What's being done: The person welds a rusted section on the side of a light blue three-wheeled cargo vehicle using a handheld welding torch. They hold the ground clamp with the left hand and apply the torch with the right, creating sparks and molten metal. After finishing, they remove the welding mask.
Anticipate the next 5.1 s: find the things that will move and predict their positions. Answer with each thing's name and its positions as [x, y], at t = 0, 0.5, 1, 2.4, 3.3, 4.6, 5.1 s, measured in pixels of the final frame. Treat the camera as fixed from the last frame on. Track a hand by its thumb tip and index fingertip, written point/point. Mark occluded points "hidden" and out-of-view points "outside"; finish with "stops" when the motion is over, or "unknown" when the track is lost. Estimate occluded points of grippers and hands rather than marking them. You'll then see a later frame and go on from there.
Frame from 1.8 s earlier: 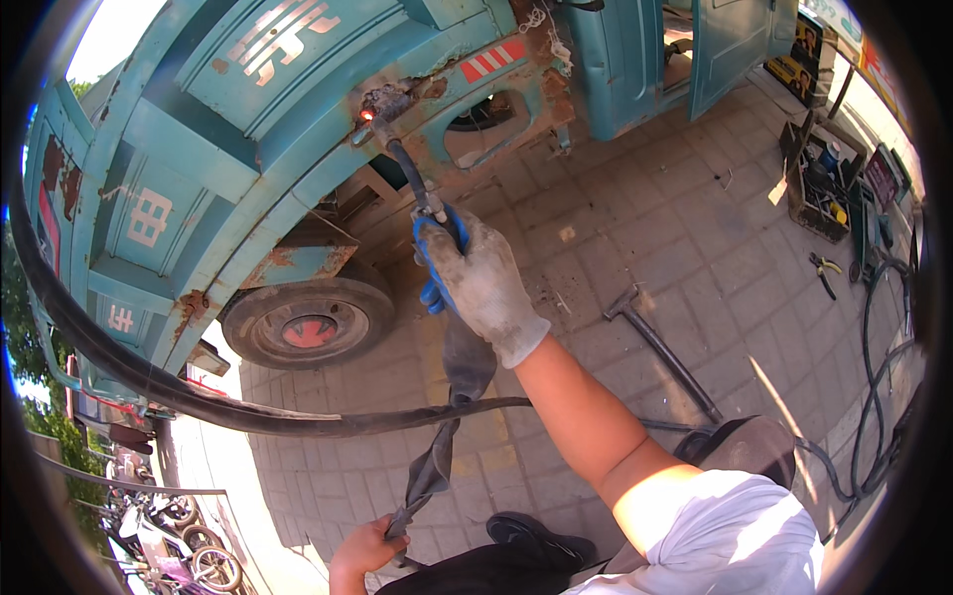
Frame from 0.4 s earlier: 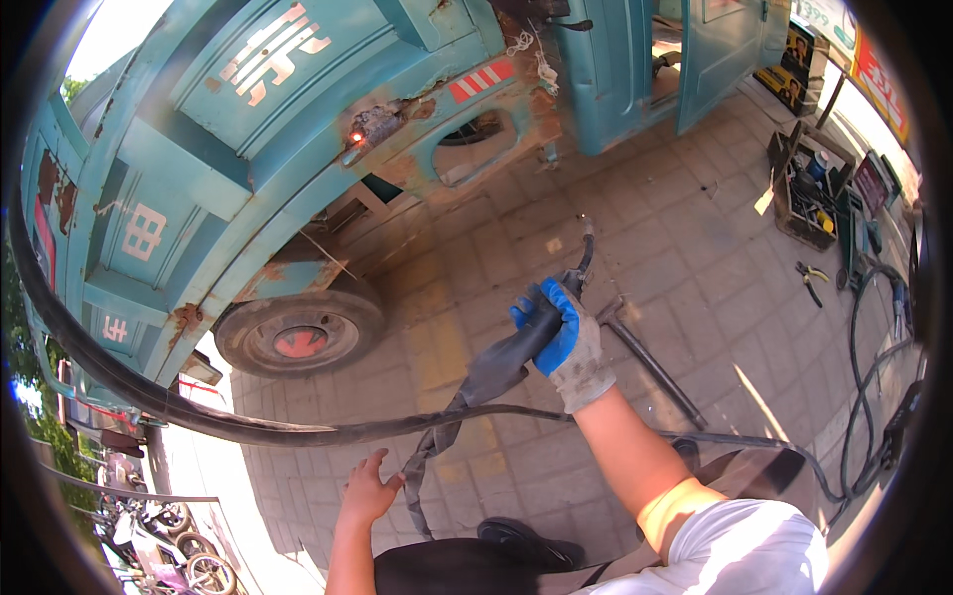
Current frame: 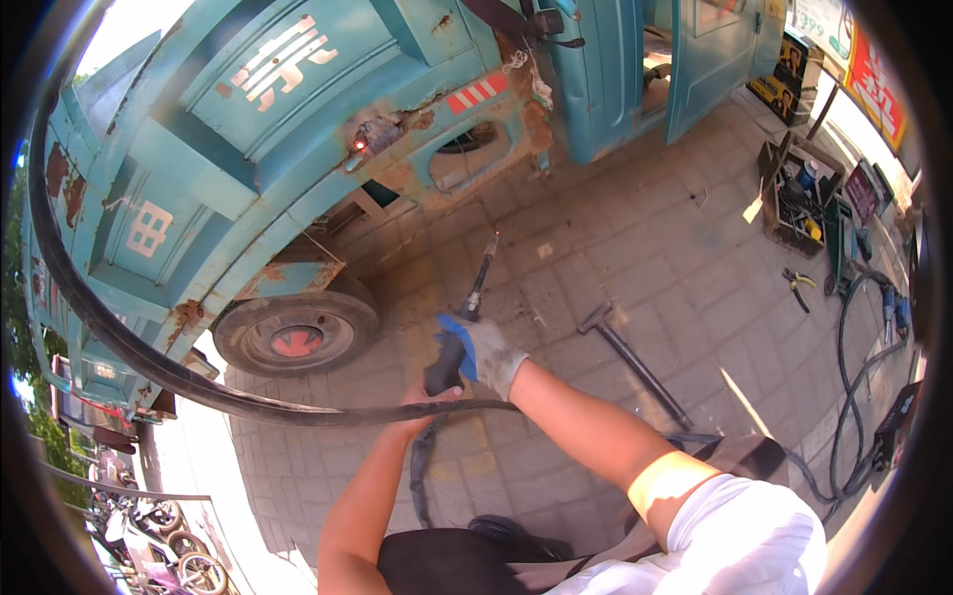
black welding torch: [463, 324] [367, 386] [320, 530] [844, 382] [803, 320] stops
left hand: [458, 391]/[445, 372] [363, 436]/[363, 430] [288, 593]/[302, 575] unknown
right hand: [440, 317]/[441, 322] [328, 300]/[342, 301] outside/[472, 543] [867, 410]/[868, 400] unknown

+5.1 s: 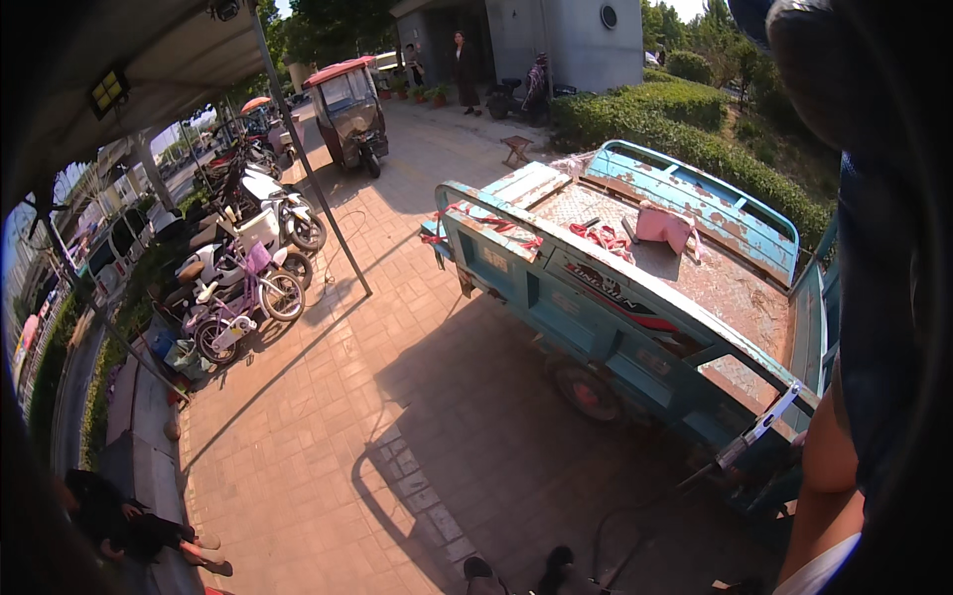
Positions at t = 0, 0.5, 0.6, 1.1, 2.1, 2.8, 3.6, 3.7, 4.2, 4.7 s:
metal ground clamp with cable: [765, 422] [765, 422] [765, 422] [765, 422] [765, 422] [756, 454] hidden hidden outside outside
right hand: [854, 447]/[882, 203] [797, 466]/[828, 372] [751, 492]/[773, 445] [616, 562]/[634, 554] [729, 448]/[725, 442] [716, 472]/[713, 474] unknown

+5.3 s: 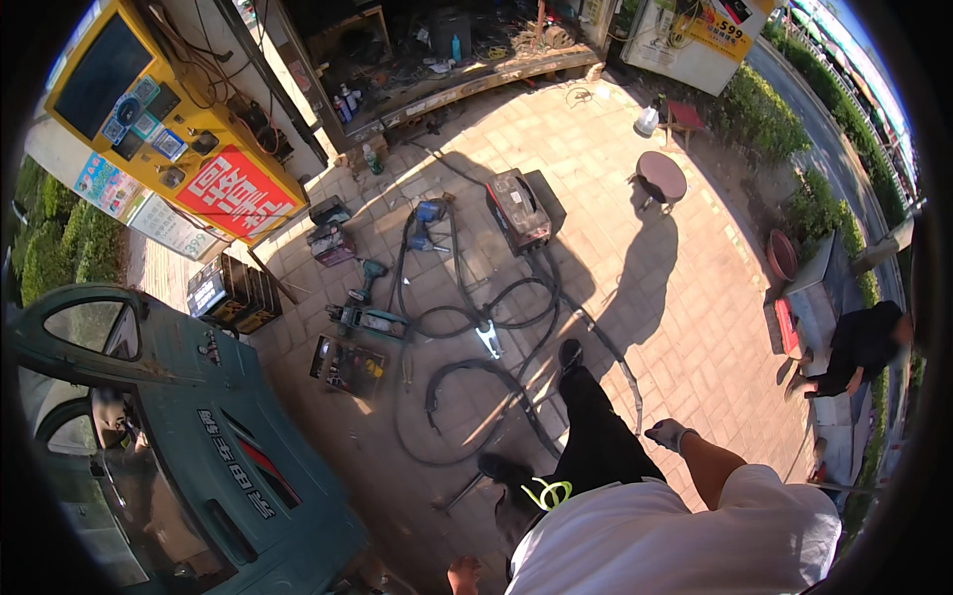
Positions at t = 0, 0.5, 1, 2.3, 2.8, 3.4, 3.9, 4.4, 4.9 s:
dark welding goggles: hidden hidden hidden hidden hidden hidden outside [442, 3] outside
left hand: [465, 557]/[469, 555] [476, 437]/[475, 438] [465, 340]/[461, 346] [459, 104]/[454, 114] outside outside outside/[443, 8] [446, 9]/[438, 17] [492, 94]/[490, 107]
right hand: [643, 433]/[650, 442] [649, 269]/[646, 275] [519, 107]/[521, 111] [329, 94]/[330, 95] outside outside outside outside outside

